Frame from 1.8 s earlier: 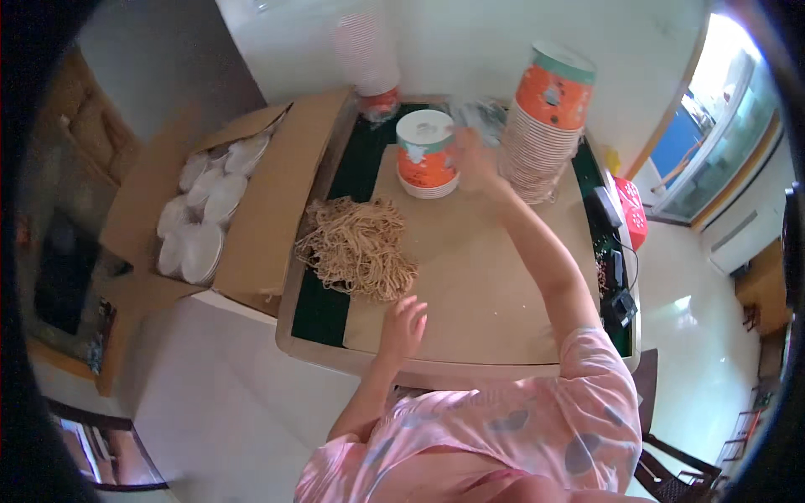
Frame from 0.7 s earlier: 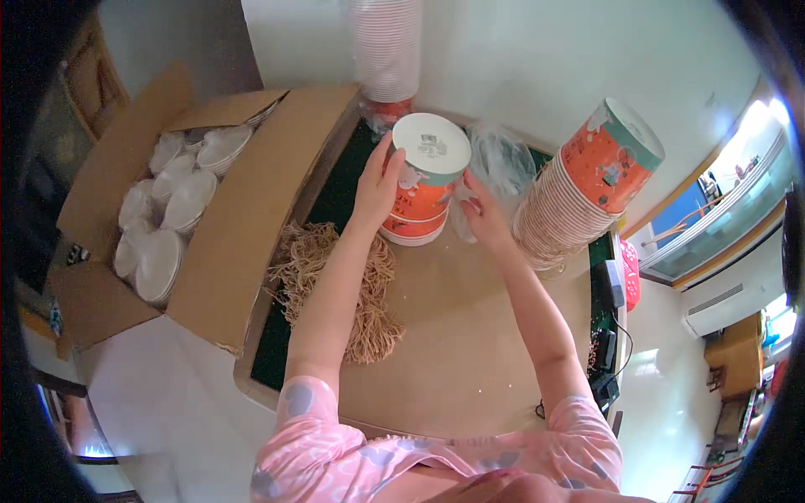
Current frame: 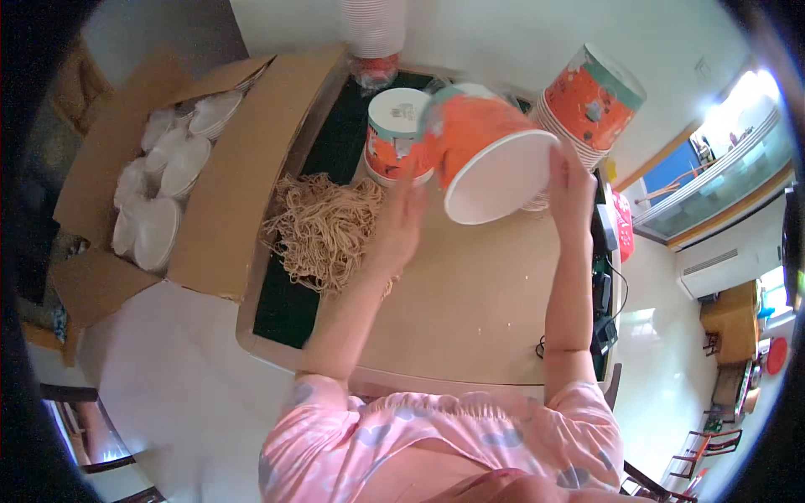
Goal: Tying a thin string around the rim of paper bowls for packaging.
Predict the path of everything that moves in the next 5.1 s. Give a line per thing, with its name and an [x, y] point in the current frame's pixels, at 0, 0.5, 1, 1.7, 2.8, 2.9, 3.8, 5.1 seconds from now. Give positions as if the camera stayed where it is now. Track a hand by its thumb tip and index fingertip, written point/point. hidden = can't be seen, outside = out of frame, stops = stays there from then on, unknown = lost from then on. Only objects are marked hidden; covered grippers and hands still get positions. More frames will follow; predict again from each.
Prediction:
orange paper bowl with white interior: [484, 153] [590, 243] [511, 227] [460, 241] stops
left hand: [423, 193]/[410, 169] [476, 240]/[459, 210] [535, 303]/[538, 279] [439, 315]/[445, 309] [401, 315]/[406, 310] [401, 315]/[405, 310] [407, 319]/[410, 312] [354, 280]/[349, 277]
right hand: [558, 159]/[555, 139] [619, 280]/[627, 265] [561, 238]/[563, 223] [444, 348]/[451, 321] [537, 257]/[558, 249] [529, 256]/[549, 246] [559, 259]/[581, 258] [534, 273]/[533, 245]

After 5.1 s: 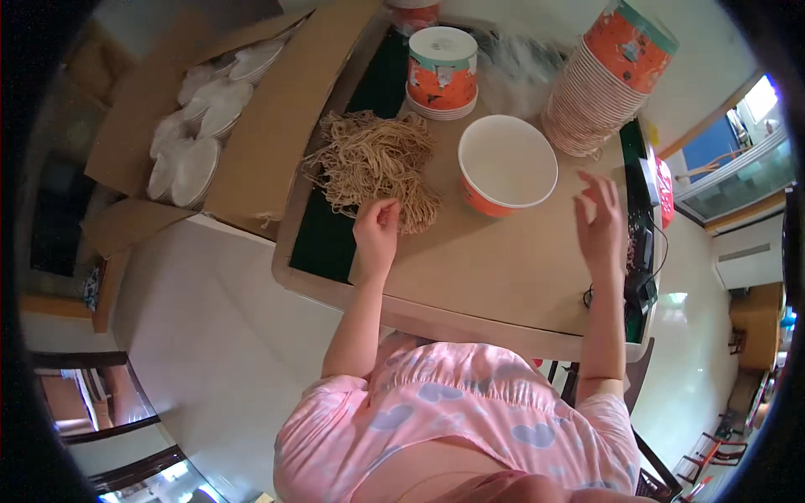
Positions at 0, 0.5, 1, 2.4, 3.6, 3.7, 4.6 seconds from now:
orange paper bowl with white interior: [506, 166] [508, 193] [514, 196] [506, 195] [506, 195] [506, 195] [507, 180]
thin beige string: hidden hidden [442, 170] [490, 307] [514, 317] [514, 317] [513, 307]
left hand: [398, 208]/[393, 205] [401, 179]/[399, 174] [429, 172]/[427, 170] [497, 286]/[497, 281] [522, 274]/[519, 274] [525, 266]/[523, 265] [534, 215]/[534, 205]
right hand: [581, 205]/[580, 173] [529, 245]/[530, 236] [515, 267]/[514, 252] [507, 293]/[516, 251] [532, 283]/[537, 281] [534, 275]/[539, 273] [538, 237]/[546, 234]

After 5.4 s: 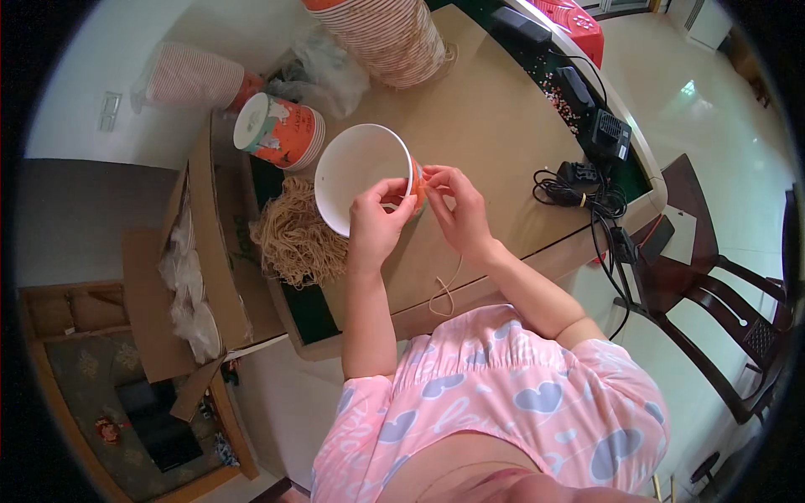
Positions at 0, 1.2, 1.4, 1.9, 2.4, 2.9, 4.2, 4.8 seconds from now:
orange paper bowl with white interior: [367, 180] [372, 208] [374, 212] [368, 225] [368, 215] [379, 207] [378, 197] [376, 204]
thin beige string: [452, 274] [428, 291] [423, 284] [398, 287] [405, 289] [409, 284] [411, 276] [407, 273]
left hand: [413, 195]/[410, 183] [408, 187]/[414, 186] [414, 189]/[422, 189] [394, 217]/[398, 216] [422, 203]/[423, 200] [420, 206]/[419, 201] [414, 209]/[416, 206] [411, 202]/[420, 210]
right hand: [428, 191]/[431, 183] [399, 234]/[395, 230] [404, 254]/[401, 251] [440, 196]/[437, 191] [410, 198]/[405, 185] [421, 211]/[421, 197] [425, 206]/[419, 199] [424, 215]/[407, 207]

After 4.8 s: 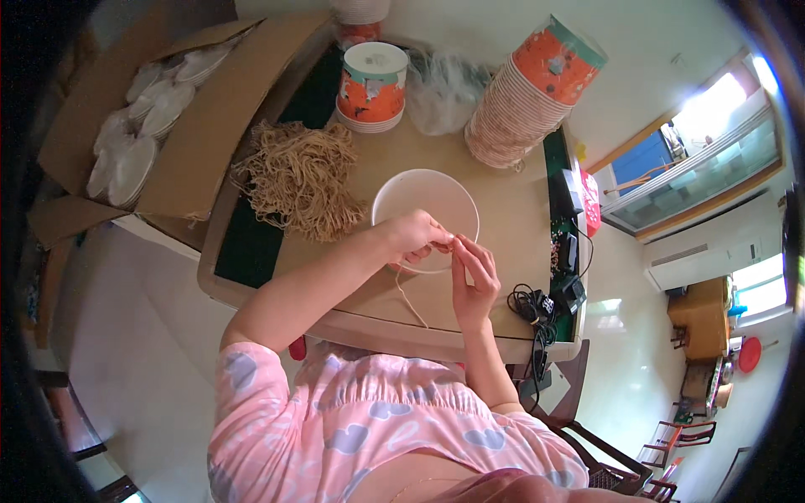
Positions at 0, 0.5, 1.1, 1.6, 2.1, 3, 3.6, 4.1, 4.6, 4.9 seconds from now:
thin beige string: [401, 285] [393, 289] [402, 302] [404, 304] [406, 312] [402, 309] [398, 306] [400, 309] [401, 310] [460, 257]
left hand: [450, 238]/[449, 248] [449, 251]/[450, 251] [448, 256]/[446, 251] [446, 252]/[445, 246] [445, 255]/[444, 248] [435, 245]/[430, 242] [438, 245]/[437, 238] [441, 240]/[430, 239] [450, 238]/[438, 235] [458, 257]/[451, 258]
right hand: [456, 255]/[456, 240] [461, 255]/[464, 246] [460, 254]/[462, 249] [460, 254]/[462, 248] [455, 256]/[458, 249] [444, 255]/[447, 252] [444, 255]/[446, 250] [447, 254]/[447, 250] [453, 251]/[452, 246] [462, 262]/[466, 260]

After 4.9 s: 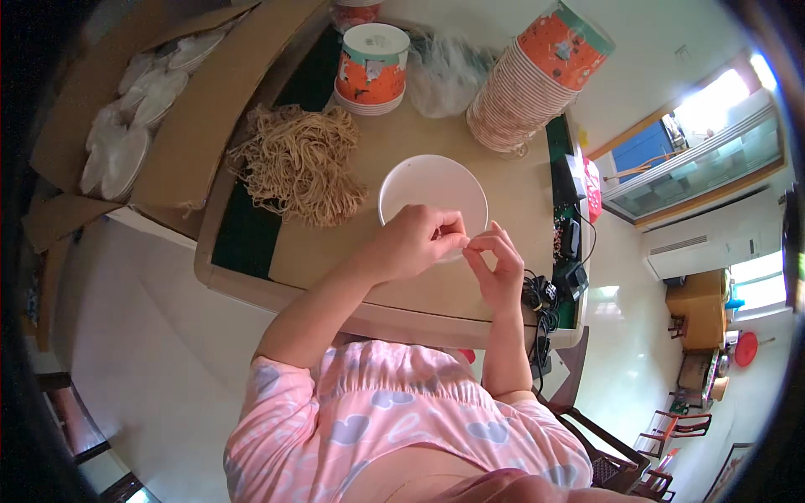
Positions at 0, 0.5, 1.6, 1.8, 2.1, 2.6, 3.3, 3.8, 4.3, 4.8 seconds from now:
orange paper bowl with white interior: [433, 205] [427, 197] [428, 188] [440, 186] [439, 190] [428, 208] [431, 203] [431, 203] [424, 198] [428, 196]
thin beige string: [464, 243] [490, 246] [392, 176] [412, 188] [417, 215] [393, 239] [393, 236] [432, 264] [424, 264] [447, 236]
left hand: [462, 243]/[456, 243] [494, 241]/[492, 248] [378, 156]/[391, 168] [395, 176]/[406, 192] [404, 233]/[413, 248] [388, 266]/[391, 263] [441, 278]/[432, 282] [452, 233]/[460, 226] [444, 238]/[448, 234] [443, 221]/[442, 220]
right hand: [466, 248]/[471, 245] [457, 252]/[468, 246] [443, 191]/[435, 172] [420, 276]/[415, 267] [410, 290]/[406, 280] [461, 279]/[467, 257] [438, 290]/[442, 290] [450, 256]/[453, 257] [444, 248]/[449, 246] [454, 255]/[459, 246]

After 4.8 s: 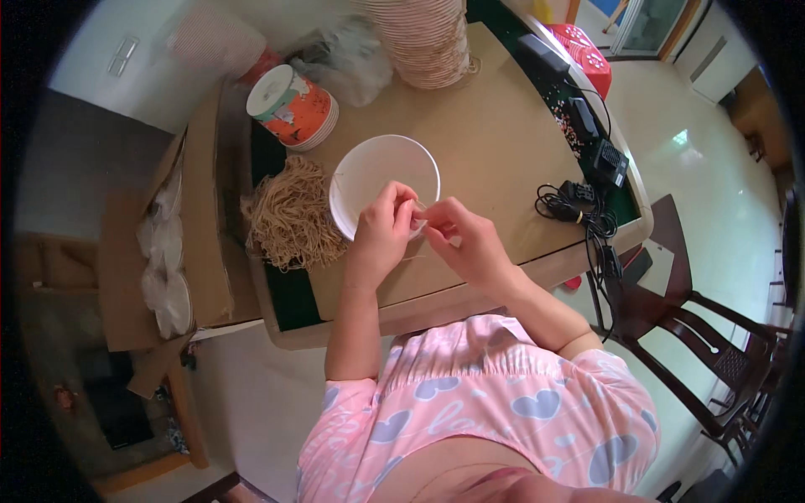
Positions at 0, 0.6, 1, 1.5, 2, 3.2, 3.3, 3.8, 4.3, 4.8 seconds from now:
orange paper bowl with white interior: [384, 187] [398, 195] [397, 180] [396, 186] [403, 187] [402, 195] [401, 196] [401, 193] [400, 193] [382, 199]
thin beige string: [419, 214] [430, 243] [398, 232] [361, 226] [425, 216] [432, 218] [433, 219] [434, 218] [431, 217] [414, 205]
left hand: [409, 201]/[409, 200] [424, 250]/[406, 243] [420, 237]/[412, 231] [411, 233]/[406, 230] [419, 202]/[420, 199] [417, 220]/[416, 217] [417, 232]/[415, 230] [418, 226]/[430, 217] [428, 216]/[428, 217] [411, 204]/[418, 204]
right hand: [433, 228]/[433, 217] [430, 206]/[436, 197] [414, 213]/[420, 206] [423, 219]/[424, 212] [429, 197]/[430, 195] [428, 211]/[434, 204] [430, 204]/[434, 202] [430, 195]/[427, 194] [436, 206]/[432, 200] [427, 208]/[416, 200]

